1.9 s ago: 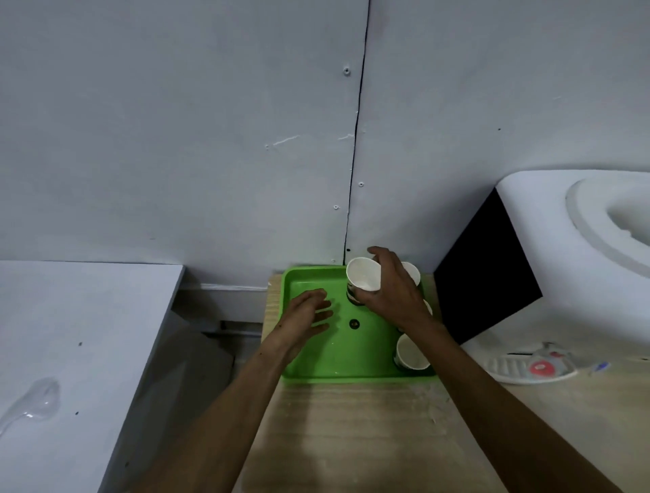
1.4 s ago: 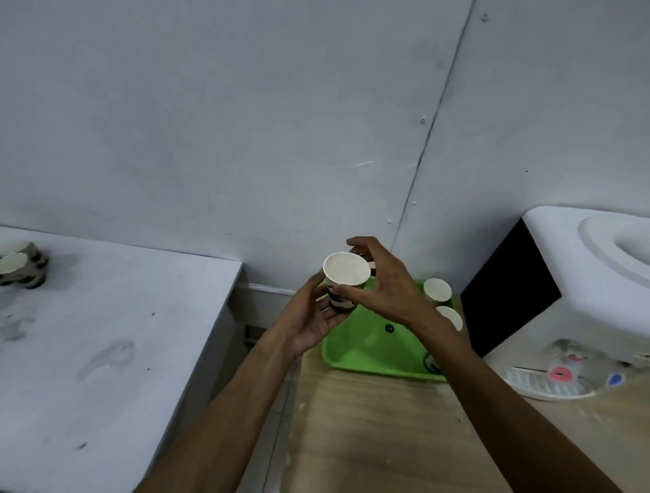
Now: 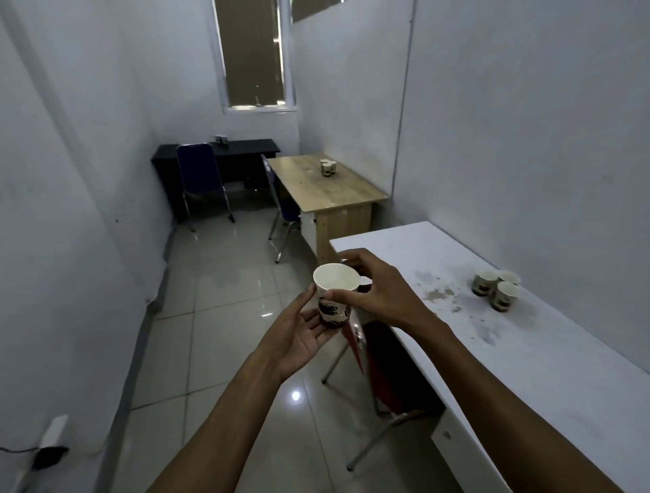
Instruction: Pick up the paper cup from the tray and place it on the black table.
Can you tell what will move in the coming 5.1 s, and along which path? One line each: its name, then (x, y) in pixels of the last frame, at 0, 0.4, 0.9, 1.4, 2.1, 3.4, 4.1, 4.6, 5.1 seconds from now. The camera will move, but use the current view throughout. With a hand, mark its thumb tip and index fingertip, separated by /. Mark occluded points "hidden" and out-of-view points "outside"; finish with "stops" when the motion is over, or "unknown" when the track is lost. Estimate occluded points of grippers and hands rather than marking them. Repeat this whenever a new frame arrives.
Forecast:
printed paper cup: (335, 293) (248, 226) (203, 177) (203, 154) (204, 132) (218, 117) (217, 124) (217, 138) (217, 144)
left hand: (317, 290)/(334, 306) (227, 217)/(245, 234) (186, 170)/(201, 182) (189, 146)/(201, 158) (196, 127)/(203, 134) (213, 107)/(213, 110) (218, 117)/(216, 116) (220, 132)/(215, 131) (220, 137)/(215, 136)
right hand: (327, 293)/(340, 255) (233, 213)/(245, 193) (190, 163)/(200, 154) (193, 142)/(200, 134) (197, 120)/(201, 117) (214, 111)/(218, 107) (219, 120)/(220, 115) (223, 130)/(225, 128) (223, 139)/(227, 136)

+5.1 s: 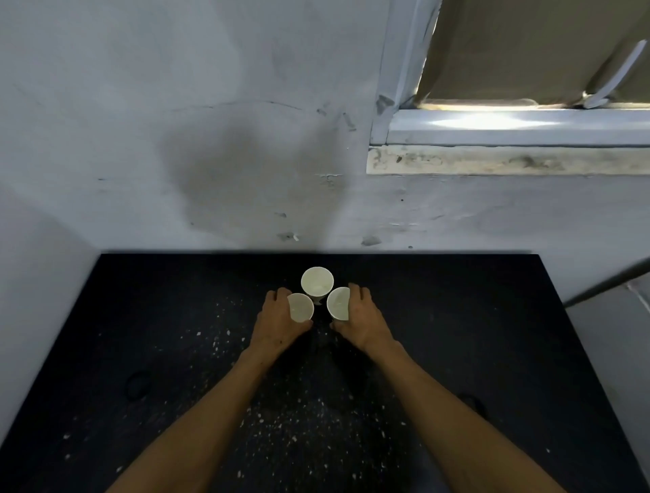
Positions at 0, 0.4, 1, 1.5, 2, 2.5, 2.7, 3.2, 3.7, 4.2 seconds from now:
printed paper cup: (300, 309) (301, 308) (298, 316) (294, 331) (294, 331) hidden hidden hidden hidden hidden
left hand: (314, 323)/(291, 295) (317, 323)/(293, 296) (312, 348)/(305, 318) outside/(430, 476) unknown
right hand: (331, 327)/(350, 286) (326, 321)/(349, 294) (340, 346)/(366, 319) outside unknown

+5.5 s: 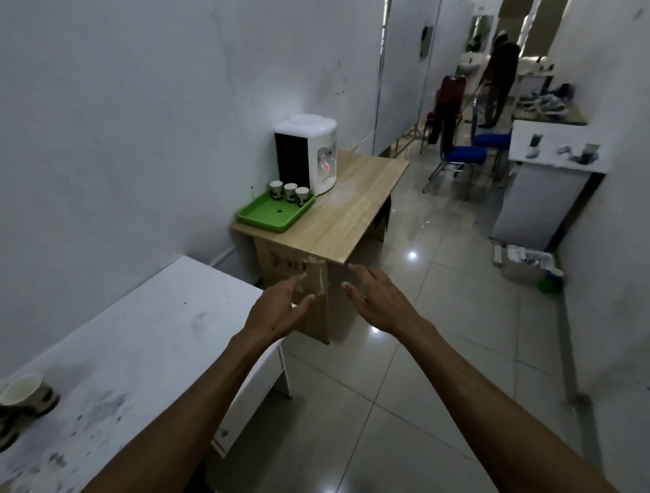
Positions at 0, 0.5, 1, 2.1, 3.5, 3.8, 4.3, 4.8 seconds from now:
printed paper cup: (303, 195) (303, 195) (303, 195) (300, 186) (289, 235) (322, 325) outside hidden
left hand: (313, 295)/(305, 274) (320, 207)/(311, 199) (305, 184)/(296, 181) (293, 188)/(293, 191) (289, 232)/(283, 254) (333, 331)/(314, 352) outside unknown
right hand: (346, 285)/(350, 266) (335, 202)/(338, 193) (320, 174)/(323, 170) (300, 189)/(300, 180) (307, 223)/(276, 220) (347, 306)/(313, 310) unknown

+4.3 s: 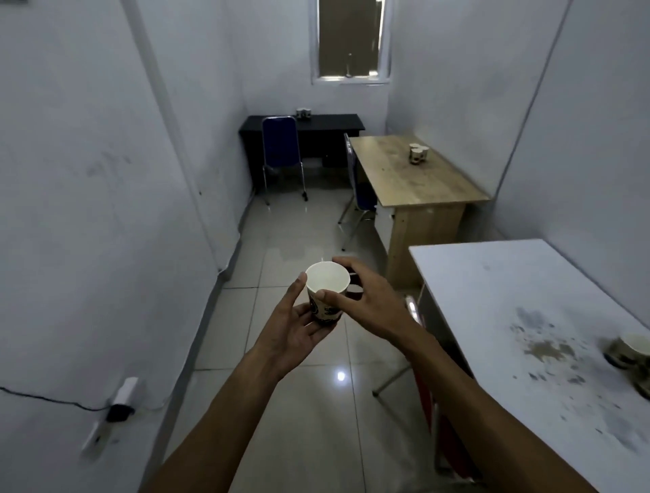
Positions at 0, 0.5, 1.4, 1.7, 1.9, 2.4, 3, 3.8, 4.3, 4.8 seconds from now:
printed paper cup: (327, 291) (267, 194) (275, 132) (276, 122) (277, 113) (291, 101) (302, 96) (305, 106) (304, 115) (304, 114)
left hand: (306, 279)/(327, 302) (253, 185)/(272, 205) (268, 126)/(278, 139) (270, 116)/(277, 128) (271, 108)/(277, 119) (287, 96)/(292, 107) (298, 91)/(300, 96) (302, 104)/(303, 104) (302, 111)/(302, 112) (302, 110)/(302, 111)
right hand: (321, 292)/(333, 260) (260, 190)/(268, 174) (271, 127)/(276, 121) (272, 118)/(276, 113) (273, 108)/(277, 104) (288, 95)/(292, 93) (300, 92)/(302, 90) (304, 104)/(306, 103) (308, 113)/(306, 113) (307, 112)/(307, 112)

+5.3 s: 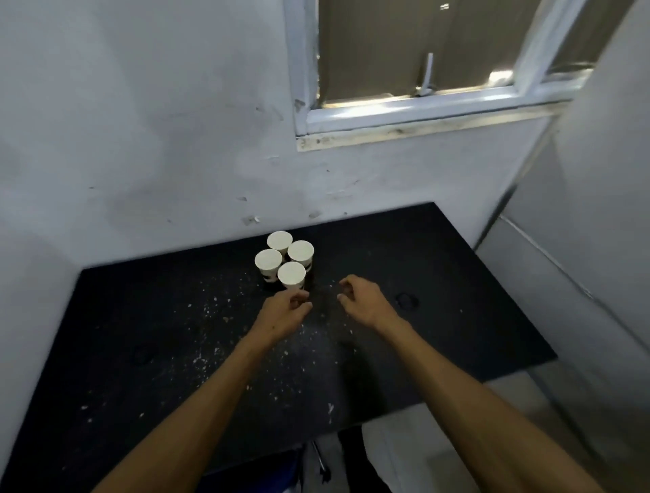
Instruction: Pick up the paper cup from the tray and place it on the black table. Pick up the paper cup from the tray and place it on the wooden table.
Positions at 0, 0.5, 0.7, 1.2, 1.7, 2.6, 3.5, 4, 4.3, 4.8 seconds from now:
left hand: (310, 306)/(309, 297) (482, 419)/(473, 369) outside unknown
right hand: (339, 297)/(342, 287) (506, 413)/(528, 378) outside unknown

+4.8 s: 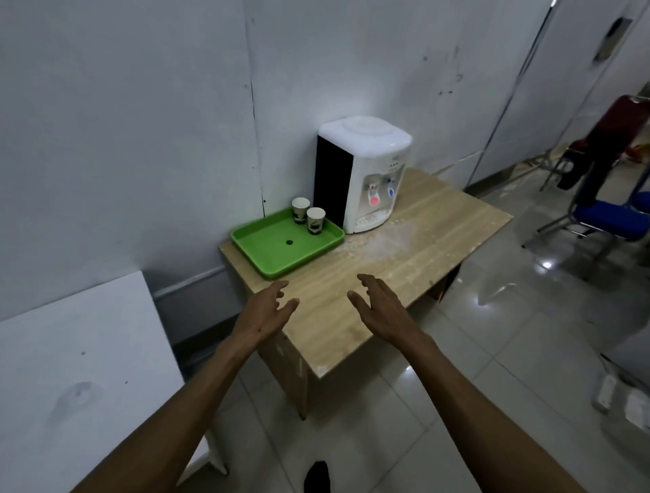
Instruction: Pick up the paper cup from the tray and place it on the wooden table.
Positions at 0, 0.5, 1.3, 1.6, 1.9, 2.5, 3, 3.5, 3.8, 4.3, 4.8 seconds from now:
printed paper cup: (316, 220) (316, 220) (315, 218) (314, 214) (305, 213) (257, 261) (141, 465) outside hidden hidden hidden
left hand: (299, 299)/(288, 282) (320, 228)/(305, 226) (328, 217)/(310, 213) (328, 212)/(311, 208) (319, 210)/(300, 204) (280, 250)/(253, 246) (183, 435)/(109, 473) unknown
right hand: (351, 293)/(358, 277) (349, 214)/(351, 208) (335, 201)/(331, 199) (336, 201)/(332, 200) (320, 198)/(317, 204) (264, 247)/(256, 255) (143, 426)/(137, 456) outside unknown

